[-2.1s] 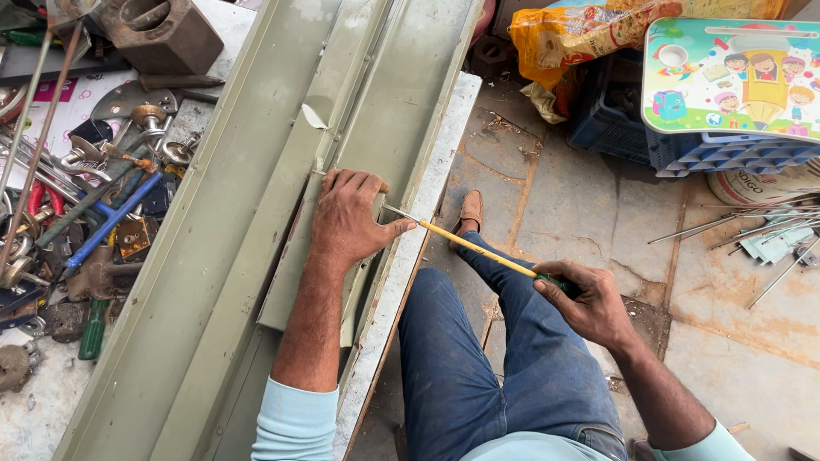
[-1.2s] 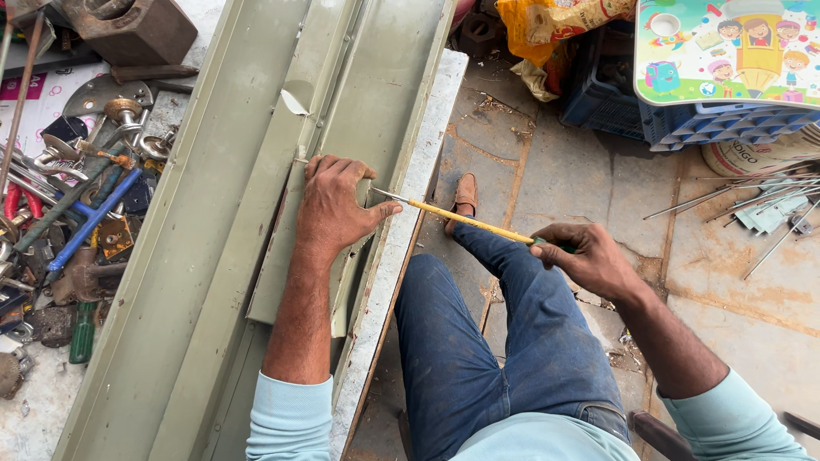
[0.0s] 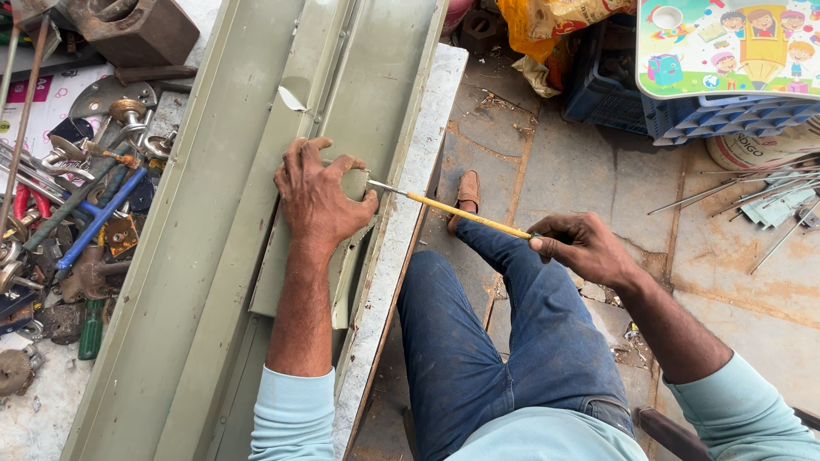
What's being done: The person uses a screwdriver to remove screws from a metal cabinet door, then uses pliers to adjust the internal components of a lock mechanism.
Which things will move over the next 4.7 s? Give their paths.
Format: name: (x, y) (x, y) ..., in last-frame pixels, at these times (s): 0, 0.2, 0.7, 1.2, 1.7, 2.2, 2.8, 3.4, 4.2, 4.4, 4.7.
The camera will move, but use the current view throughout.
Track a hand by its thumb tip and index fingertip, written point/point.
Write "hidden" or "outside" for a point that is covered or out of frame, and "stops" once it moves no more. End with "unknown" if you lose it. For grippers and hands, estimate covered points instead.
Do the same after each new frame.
left hand: (366, 195)/(359, 172) (377, 193)/(360, 173) (371, 196)/(333, 162) stops
right hand: (531, 247)/(528, 243) (534, 245)/(527, 245) (528, 231)/(521, 239) (528, 237)/(527, 223) (534, 234)/(525, 238) (530, 222)/(522, 222) (536, 227)/(527, 223) (532, 226)/(525, 219) (533, 227)/(532, 209) (539, 233)/(535, 207) (536, 211)/(528, 230)

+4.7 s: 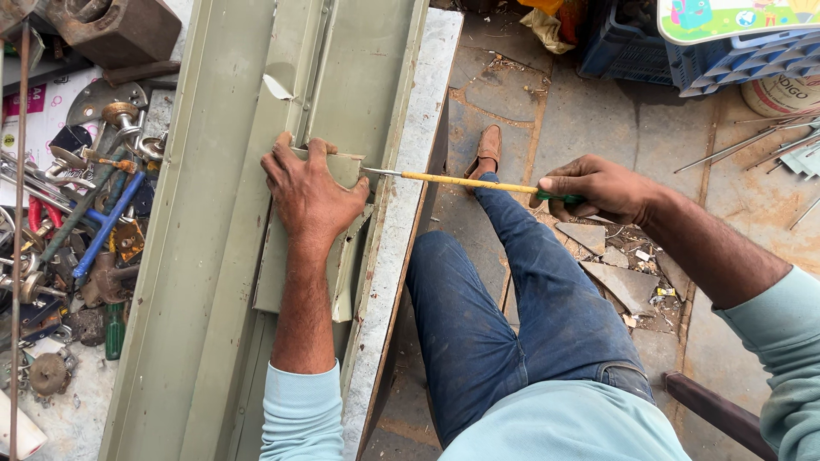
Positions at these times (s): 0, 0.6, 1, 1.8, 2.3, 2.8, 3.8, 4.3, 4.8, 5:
left hand: (360, 185)/(322, 149) (358, 184)/(321, 150) (359, 183)/(321, 148) (359, 183)/(322, 147) (360, 183)/(323, 148) (361, 178)/(331, 151) (367, 176)/(342, 153) (366, 177)/(341, 155) (365, 181)/(328, 147) (363, 181)/(320, 139)
right hand: (541, 183)/(535, 204) (534, 198)/(541, 183) (544, 193)/(532, 195) (537, 199)/(538, 205) (536, 215)/(541, 193) (540, 210)/(535, 195) (527, 207)/(531, 200) (496, 197)/(500, 185) (481, 185)/(486, 172) (476, 193)/(490, 178)

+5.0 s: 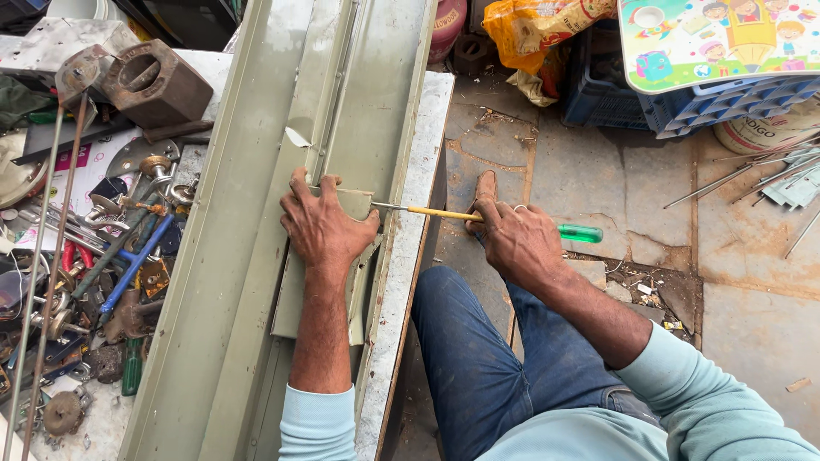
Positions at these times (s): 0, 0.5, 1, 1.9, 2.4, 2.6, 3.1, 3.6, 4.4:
long screwdriver with yellow shaft and green handle: (484, 219) (484, 212) (491, 208) (481, 222) (506, 240) (540, 253) (531, 314) (548, 286) (225, 111)
left hand: (372, 216)/(333, 181) (374, 217)/(335, 181) (377, 214)/(362, 184) (389, 216)/(387, 206) (378, 188)/(375, 182) (332, 177)/(337, 173) (126, 234)/(96, 219) (282, 238)/(281, 236) (289, 210)/(291, 204)
right hand: (475, 224)/(488, 211) (479, 222)/(483, 212) (469, 223)/(468, 205) (465, 225)/(465, 219) (497, 241)/(498, 239) (536, 260)/(532, 256) (524, 339)/(518, 318) (549, 296)/(536, 274) (219, 130)/(244, 112)

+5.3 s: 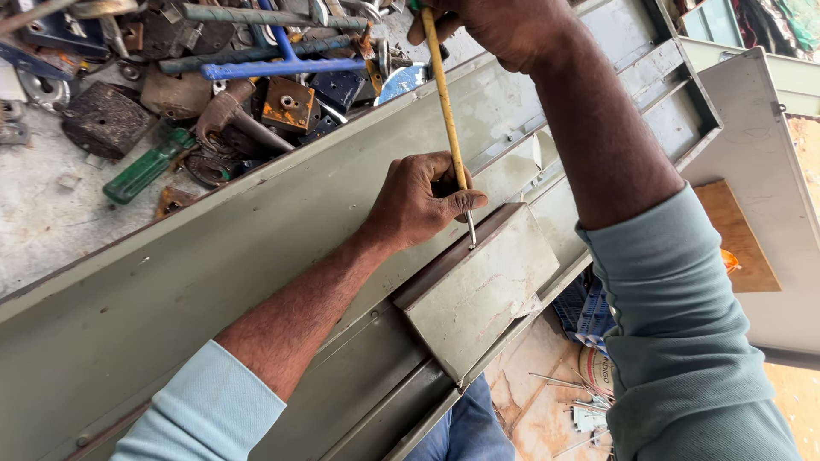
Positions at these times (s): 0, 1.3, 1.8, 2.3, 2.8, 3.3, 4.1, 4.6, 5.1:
long screwdriver with yellow shaft and green handle: (448, 115) (446, 103) (440, 106) (444, 112) (453, 101) (429, 98) (366, 83) (322, 73) (271, 60)
left hand: (486, 198)/(465, 193) (487, 187)/(467, 175) (486, 182)/(453, 181) (480, 170)/(471, 170) (478, 165)/(473, 161) (488, 176)/(457, 166) (425, 136)/(418, 171) (392, 117)/(388, 156) (341, 97)/(347, 135)
right hand: outside/(412, 3) (437, 1)/(424, 24) (421, 74)/(428, 59) (439, 74)/(431, 63) (452, 71)/(439, 62) (465, 127)/(463, 131) (461, 234)/(459, 236) (451, 235)/(459, 226) (445, 185)/(430, 185)

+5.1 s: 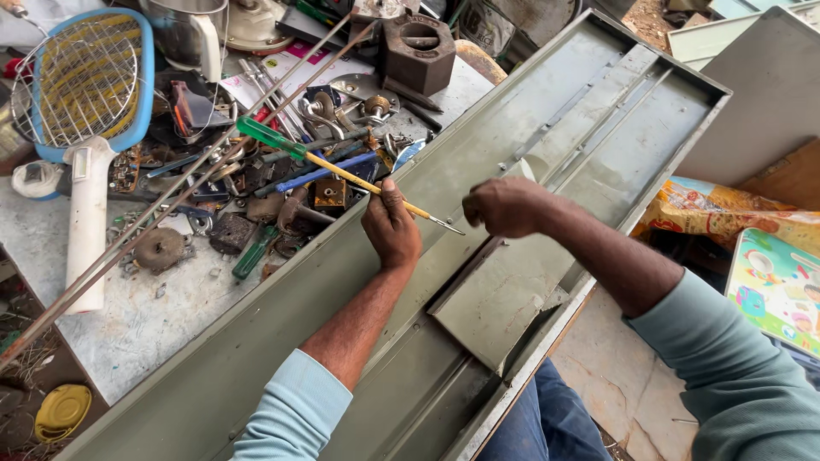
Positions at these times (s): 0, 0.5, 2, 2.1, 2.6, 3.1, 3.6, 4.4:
long screwdriver with yellow shaft and green handle: (343, 173) (333, 174) (490, 215) (520, 231) (635, 223) (578, 222) (599, 212) (649, 282)
grey-green metal lock cover: (501, 295) (501, 295) (501, 295) (501, 295) (525, 279) (527, 284) (524, 275) (550, 333)
left hand: (388, 180)/(403, 203) (383, 178)/(398, 203) (486, 235)/(463, 260) (505, 252)/(479, 275) (503, 348)/(531, 265) (489, 362)/(525, 295) (500, 356)/(469, 257) (529, 363)/(518, 315)
right hand: (486, 217)/(475, 221) (521, 250)/(517, 236) (510, 194)/(471, 170) (523, 204)/(501, 185) (614, 268)/(597, 249) (585, 252)/(573, 245) (588, 245)/(572, 239) (608, 297)/(588, 293)

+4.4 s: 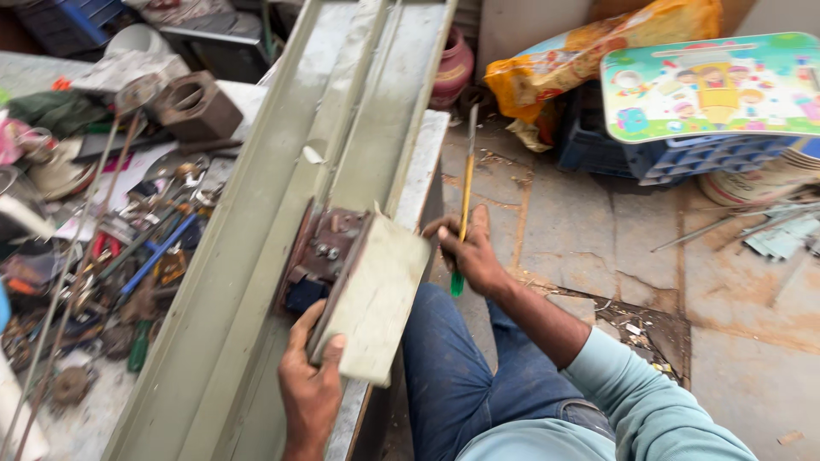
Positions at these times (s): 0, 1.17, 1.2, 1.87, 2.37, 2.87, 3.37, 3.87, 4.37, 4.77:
long screwdriver with yellow shaft and green handle: (466, 199) (671, 458) outside (738, 319) (635, 327) (558, 277) (457, 290) (424, 289) (430, 279) (433, 278)
grey-green metal lock cover: (373, 298) outside outside hidden hidden hidden hidden hidden hidden hidden
right hand: (438, 232)/(425, 237) (648, 445)/(658, 457) (653, 450)/outside (712, 323)/(713, 319) (625, 333)/(619, 330) (574, 326)/(570, 292) (498, 327)/(492, 298) (479, 320)/(472, 294) (484, 320)/(481, 292) (488, 317)/(483, 287)

